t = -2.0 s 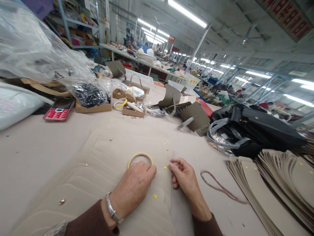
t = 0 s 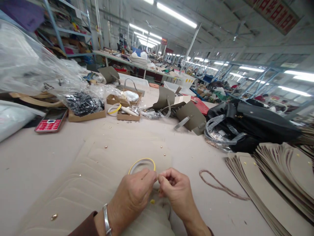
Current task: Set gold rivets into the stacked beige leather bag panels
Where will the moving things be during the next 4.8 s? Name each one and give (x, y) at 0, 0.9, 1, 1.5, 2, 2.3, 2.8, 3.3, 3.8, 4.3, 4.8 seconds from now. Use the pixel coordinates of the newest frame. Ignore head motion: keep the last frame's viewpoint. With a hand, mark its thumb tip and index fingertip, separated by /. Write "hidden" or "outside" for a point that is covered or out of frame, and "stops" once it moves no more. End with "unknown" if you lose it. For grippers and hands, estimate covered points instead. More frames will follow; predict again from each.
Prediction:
left hand: (152, 180)/(154, 189) (148, 179)/(151, 182) (148, 179)/(151, 182) (147, 179)/(151, 182) (148, 179)/(151, 183) (150, 177)/(153, 181) (155, 183)/(162, 166) (155, 180)/(154, 188) (147, 178)/(150, 181) stops
right hand: (159, 176)/(158, 181) (164, 174)/(164, 180) (165, 174)/(164, 180) (171, 175)/(172, 181) (166, 177)/(163, 180) (165, 191)/(163, 197) (165, 182)/(159, 177) (164, 182)/(160, 185) (168, 165)/(168, 170) (165, 165)/(165, 166) (165, 165)/(164, 171)

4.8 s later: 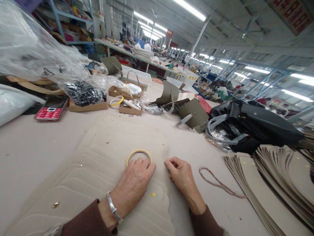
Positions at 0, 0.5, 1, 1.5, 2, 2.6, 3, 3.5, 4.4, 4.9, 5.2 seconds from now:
yellow tape roll: (139, 161) (140, 157) (144, 162) (141, 162) (134, 150) (125, 157) (126, 157) (126, 158) (135, 159) (139, 161) (137, 161)
left hand: (146, 172)/(150, 176) (150, 167)/(155, 165) (154, 175)/(159, 164) (152, 170)/(153, 177) (140, 157)/(143, 161) (137, 165)/(136, 170) (137, 167)/(137, 171) (137, 166)/(137, 170) (145, 169)/(155, 159) (149, 173)/(151, 171) (146, 171)/(146, 181)
right hand: (166, 161)/(164, 166) (165, 173)/(162, 173) (161, 172)/(156, 175) (158, 169)/(158, 174) (164, 159)/(163, 162) (164, 161)/(164, 166) (162, 172)/(162, 177) (165, 169)/(166, 170) (161, 168)/(157, 165) (157, 173)/(151, 176) (155, 172)/(152, 175)

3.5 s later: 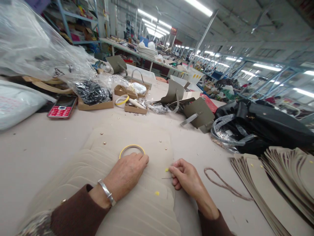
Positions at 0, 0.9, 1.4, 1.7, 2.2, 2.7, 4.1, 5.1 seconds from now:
yellow tape roll: (132, 156) (142, 157) (145, 160) (144, 159) (141, 157) (140, 158) (143, 158) (136, 153)
left hand: (143, 164)/(143, 168) (152, 168)/(161, 158) (155, 172)/(158, 170) (152, 170)/(152, 179) (147, 170)/(150, 174) (146, 170)/(150, 173) (151, 167)/(152, 170) (141, 164)/(146, 168)
right hand: (170, 168)/(171, 169) (168, 167)/(163, 164) (164, 172)/(157, 175) (161, 170)/(159, 174) (167, 159)/(167, 165) (165, 158)/(166, 158) (162, 167)/(157, 170) (161, 164)/(160, 169)

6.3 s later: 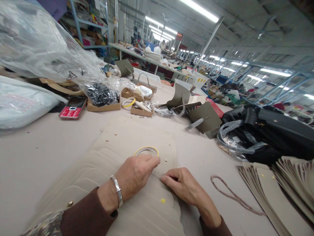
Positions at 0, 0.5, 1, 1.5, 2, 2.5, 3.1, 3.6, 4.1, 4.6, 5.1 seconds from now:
yellow tape roll: (147, 155) (150, 161) (150, 160) (144, 157) (143, 157) (143, 158) (147, 159) (148, 159) (148, 158) (147, 153) (147, 158)
left hand: (155, 165)/(158, 167) (158, 170)/(165, 162) (159, 169)/(159, 176) (151, 168)/(154, 170) (149, 169)/(153, 172) (148, 169)/(153, 171) (157, 168)/(165, 155) (156, 169)/(159, 171) (158, 168)/(159, 173) (154, 164)/(156, 168) (153, 168)/(156, 173)
right hand: (164, 178)/(169, 192) (166, 169)/(161, 172) (167, 163)/(167, 167) (167, 159)/(166, 165) (167, 159)/(164, 161) (167, 160)/(165, 164) (168, 166)/(164, 163) (167, 169)/(161, 173) (173, 159)/(171, 165) (174, 168)/(172, 171) (170, 176)/(168, 181)

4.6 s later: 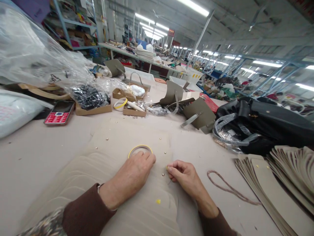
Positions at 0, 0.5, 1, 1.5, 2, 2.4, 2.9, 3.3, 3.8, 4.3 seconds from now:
yellow tape roll: (140, 155) (141, 159) (140, 159) (141, 158) (146, 158) (146, 159) (147, 156) (142, 156) (141, 156) (138, 157)
left hand: (148, 165)/(150, 169) (147, 170)/(151, 174) (147, 170)/(151, 174) (150, 169)/(151, 174) (153, 170)/(161, 156) (156, 167)/(156, 172) (156, 167)/(157, 176) (150, 166)/(152, 170) (147, 167)/(152, 170) (146, 167)/(149, 170)
right hand: (168, 167)/(167, 170) (165, 176)/(163, 181) (167, 175)/(167, 180) (161, 177)/(164, 188) (162, 169)/(157, 169) (165, 169)/(159, 172) (162, 161)/(163, 167) (167, 160)/(167, 165) (165, 160)/(164, 161) (165, 161)/(163, 164)

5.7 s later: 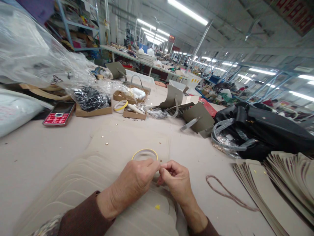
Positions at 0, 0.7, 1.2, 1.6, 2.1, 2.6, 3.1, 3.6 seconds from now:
yellow tape roll: (145, 159) (140, 158) (137, 158) (141, 151) (145, 152) (148, 157) (148, 155) (140, 154)
left hand: (152, 169)/(154, 178) (148, 170)/(151, 172) (145, 168)/(148, 171) (147, 162)/(151, 164) (152, 161)/(158, 156) (153, 166)/(161, 159) (155, 163)/(156, 169) (147, 163)/(150, 167)
right hand: (160, 168)/(159, 171) (160, 160)/(159, 165) (166, 157)/(169, 155) (163, 159)/(160, 161) (166, 163)/(162, 163) (163, 165)/(158, 168) (164, 156)/(164, 160) (162, 154)/(163, 158)

